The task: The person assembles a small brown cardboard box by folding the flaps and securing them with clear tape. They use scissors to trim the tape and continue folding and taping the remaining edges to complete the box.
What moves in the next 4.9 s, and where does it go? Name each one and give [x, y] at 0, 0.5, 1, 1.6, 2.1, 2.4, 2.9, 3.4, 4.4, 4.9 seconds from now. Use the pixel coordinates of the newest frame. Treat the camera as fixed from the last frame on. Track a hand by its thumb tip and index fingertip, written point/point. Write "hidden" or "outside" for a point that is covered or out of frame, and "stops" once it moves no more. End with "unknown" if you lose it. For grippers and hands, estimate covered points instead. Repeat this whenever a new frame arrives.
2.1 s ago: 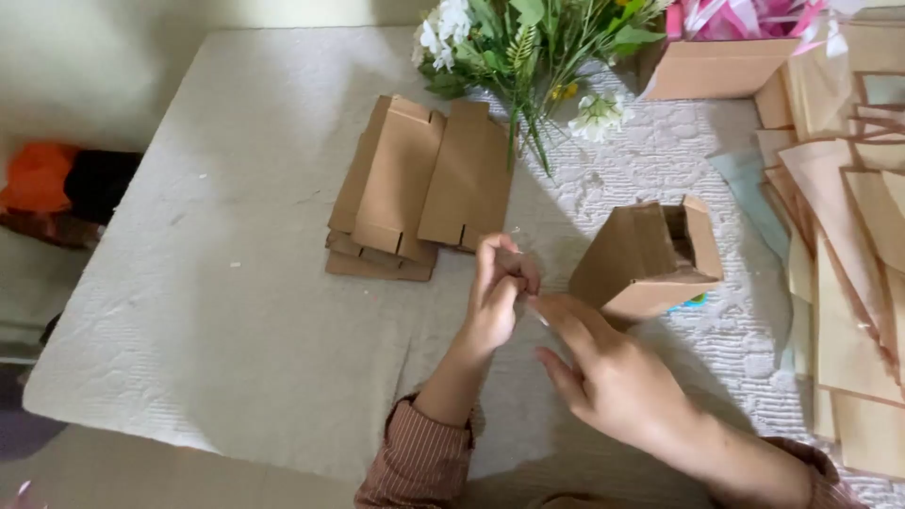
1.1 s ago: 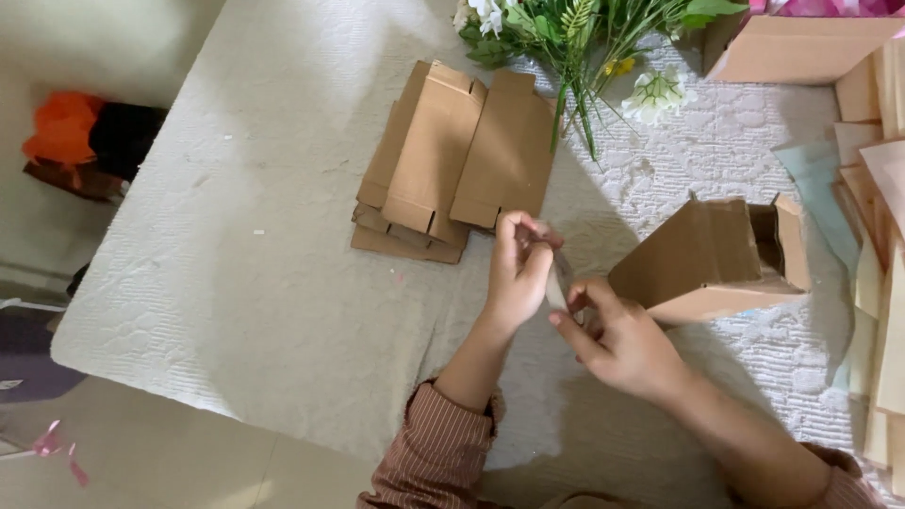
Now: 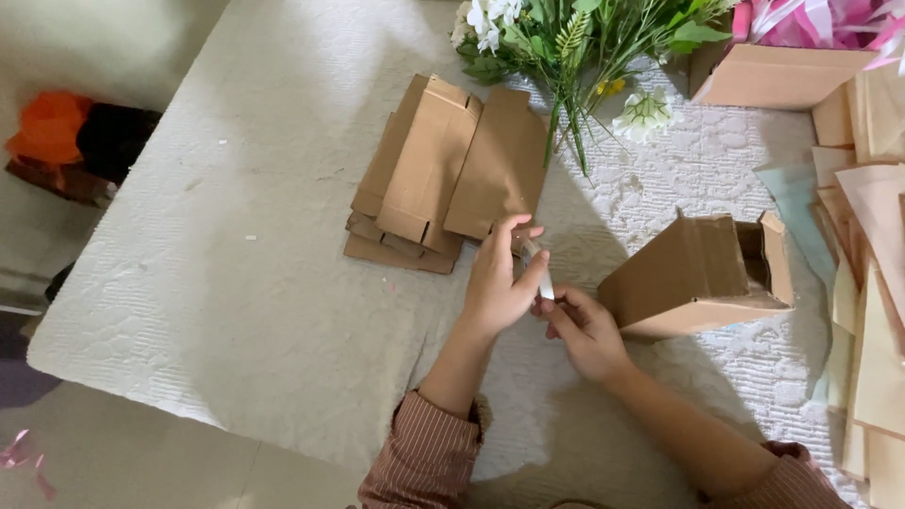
small brown cardboard box: [697, 276] [697, 276] [697, 276] [697, 276] [697, 276] [709, 274] [720, 277] [725, 287] [714, 272] [691, 285]
roll of clear tape: [543, 281] [533, 284] [523, 293] [515, 292] [524, 309] stops
left hand: [545, 255]/[532, 218] [535, 247]/[529, 218] [511, 244]/[502, 217] [508, 233]/[501, 213] [688, 304]/[667, 188] [702, 313]/[710, 203] [715, 318]/[748, 216] [725, 306]/[752, 221] [726, 275]/[736, 248] [716, 273]/[720, 254]
right hand: [546, 303]/[538, 300] [538, 312]/[536, 311] [524, 326]/[527, 329] [521, 334]/[517, 300] [777, 308]/[830, 226] [750, 278]/[715, 199] [760, 251]/[743, 218] [741, 281]/[739, 239] [744, 276]/[769, 269] [737, 288]/[800, 286]

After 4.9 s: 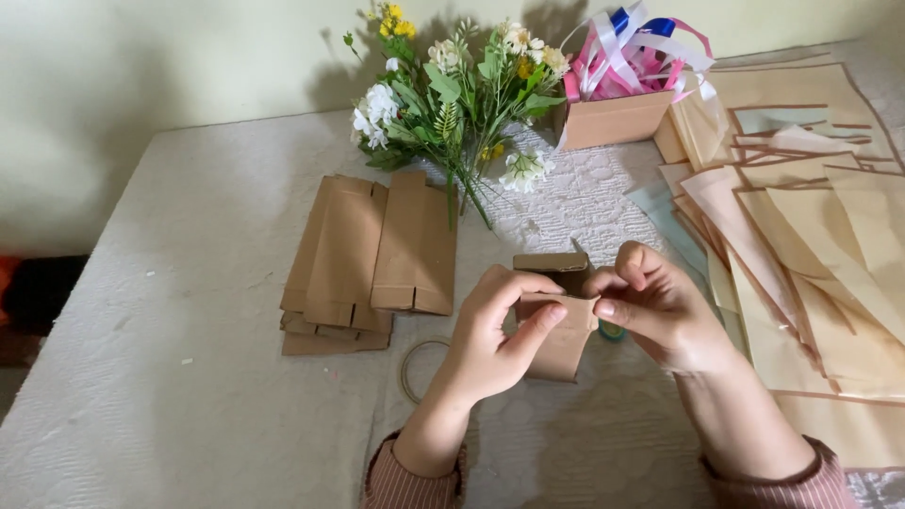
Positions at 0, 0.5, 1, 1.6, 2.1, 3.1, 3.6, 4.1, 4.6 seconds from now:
small brown cardboard box: [556, 315] [559, 315] [562, 304] [564, 303] [558, 294] [554, 293] stops
left hand: [560, 303]/[559, 287] [580, 315]/[557, 315] [610, 335]/[581, 321] [594, 328]/[559, 332] [576, 300]/[561, 310] [570, 288]/[559, 301] [569, 296]/[550, 307] [570, 285]/[562, 301] [567, 286]/[558, 298]
right hand: [601, 306]/[644, 294] [601, 319]/[617, 314] [609, 333]/[612, 308] [598, 350]/[587, 340] [590, 340]/[590, 303] [588, 333]/[610, 314] [585, 339]/[597, 314] [586, 331]/[600, 307] [584, 320]/[579, 300]

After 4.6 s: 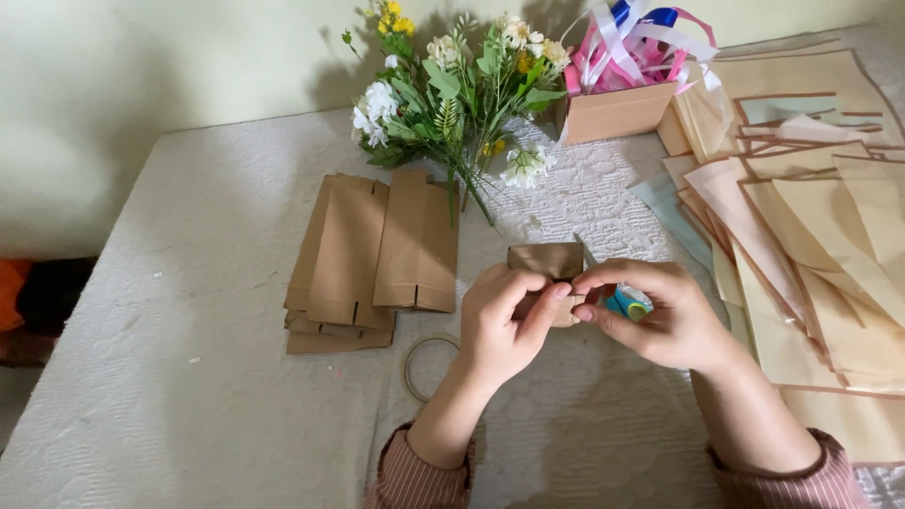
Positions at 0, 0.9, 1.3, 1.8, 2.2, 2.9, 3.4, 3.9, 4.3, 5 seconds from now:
small brown cardboard box: [547, 284] [546, 284] [546, 283] [550, 288] [557, 301] [562, 329] [570, 327] [564, 323] [563, 318] [561, 315]
left hand: [561, 282]/[553, 293] [561, 282]/[551, 295] [560, 279]/[550, 293] [564, 289]/[554, 304] [560, 304]/[553, 315] [564, 295]/[578, 284] [572, 289]/[580, 278] [569, 285]/[578, 275] [565, 280]/[574, 266] [562, 279]/[570, 265]
right hand: [580, 315]/[574, 295] [578, 313]/[575, 294] [576, 311]/[575, 292] [606, 280]/[608, 265] [591, 293]/[582, 284] [597, 294]/[596, 287] [597, 290]/[594, 296] [594, 281]/[585, 287] [583, 284]/[578, 269] [590, 279]/[581, 272]

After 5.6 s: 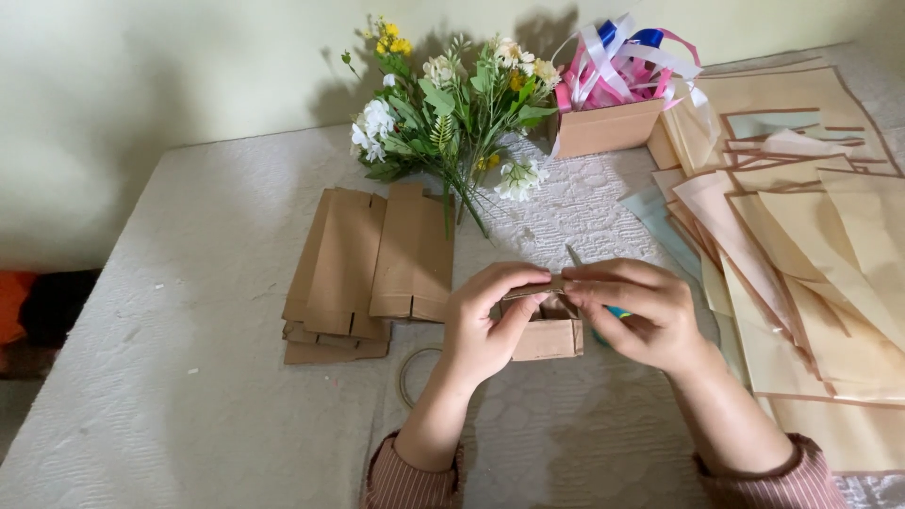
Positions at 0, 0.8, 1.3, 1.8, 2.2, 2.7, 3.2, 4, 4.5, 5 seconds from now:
small brown cardboard box: [544, 321] [551, 330] [557, 334] [559, 334] [555, 331] [546, 318] [559, 334] [587, 326] [578, 325] [586, 339]
left hand: [544, 286]/[551, 276] [556, 294]/[563, 282] [561, 298]/[569, 286] [564, 297]/[569, 285] [557, 295]/[565, 285] [534, 284]/[540, 272] [544, 327]/[544, 271] [576, 358]/[573, 291] [564, 361]/[577, 296] [567, 385]/[577, 301]
right hand: [571, 290]/[562, 291] [576, 294]/[574, 284] [578, 296]/[570, 300] [574, 298]/[577, 284] [575, 290]/[570, 297] [590, 302]/[596, 288] [579, 377]/[566, 293] [619, 383]/[594, 278] [597, 354]/[580, 275] [604, 373]/[573, 284]

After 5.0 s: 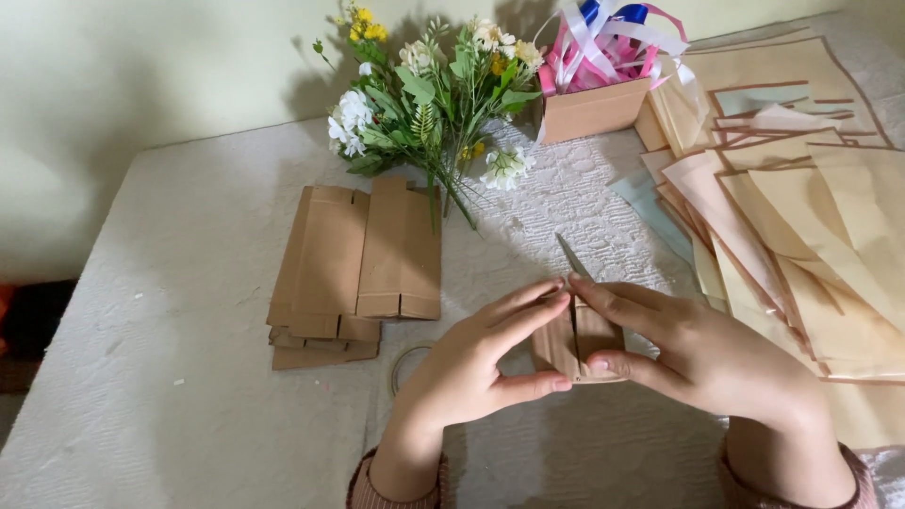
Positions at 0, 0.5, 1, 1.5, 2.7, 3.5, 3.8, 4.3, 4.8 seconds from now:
small brown cardboard box: [578, 336] [580, 340] [579, 327] [565, 320] [553, 338] [564, 348] [555, 329] [547, 296] [545, 288]
left hand: [561, 385]/[568, 298] [575, 383]/[577, 297] [572, 355]/[562, 269] [568, 349]/[556, 280] [531, 332]/[566, 296] [549, 353]/[570, 346] [529, 327]/[564, 331] [550, 310]/[551, 278] [564, 331]/[564, 277]
right hand: [599, 371]/[563, 280] [594, 370]/[570, 289] [584, 349]/[573, 267] [578, 345]/[562, 261] [532, 396]/[532, 289] [601, 334]/[622, 339] [578, 290]/[618, 323] [575, 271]/[599, 310] [588, 281]/[583, 287]

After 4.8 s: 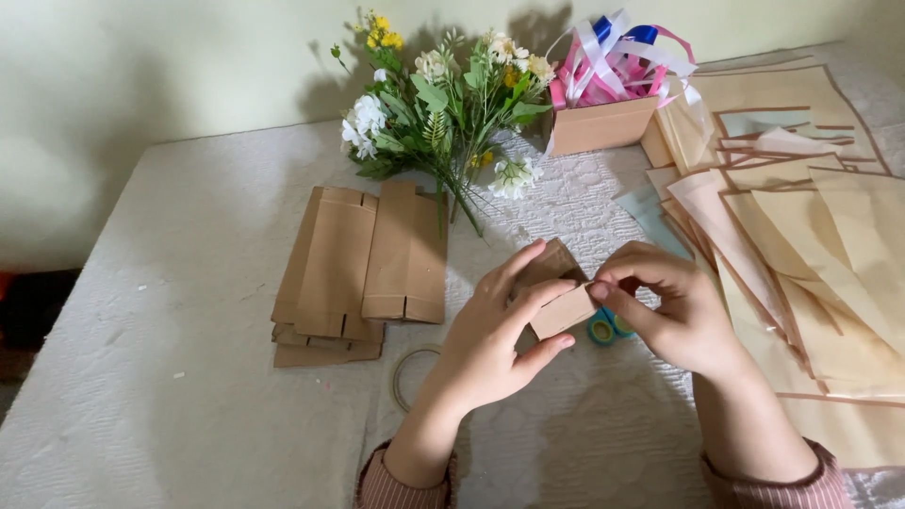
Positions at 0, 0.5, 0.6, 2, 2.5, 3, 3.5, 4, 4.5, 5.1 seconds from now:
small brown cardboard box: [554, 293] [554, 296] [554, 295] [552, 325] [548, 332] [549, 330] [544, 319] [552, 318] [550, 333] [550, 340]
left hand: [571, 335]/[574, 281] [564, 342]/[549, 316] [566, 342]/[547, 315] [543, 364]/[541, 313] [548, 379]/[554, 329] [542, 374]/[549, 327] [534, 343]/[540, 299] [550, 334]/[549, 267] [545, 369]/[539, 297] [546, 378]/[539, 300]
right hand: [596, 287]/[591, 293] [599, 302]/[586, 316] [595, 315]/[583, 315] [584, 369]/[570, 286] [592, 378]/[562, 319] [590, 371]/[560, 312] [573, 334]/[547, 278] [591, 338]/[564, 270] [588, 369]/[560, 292] [590, 380]/[559, 304]

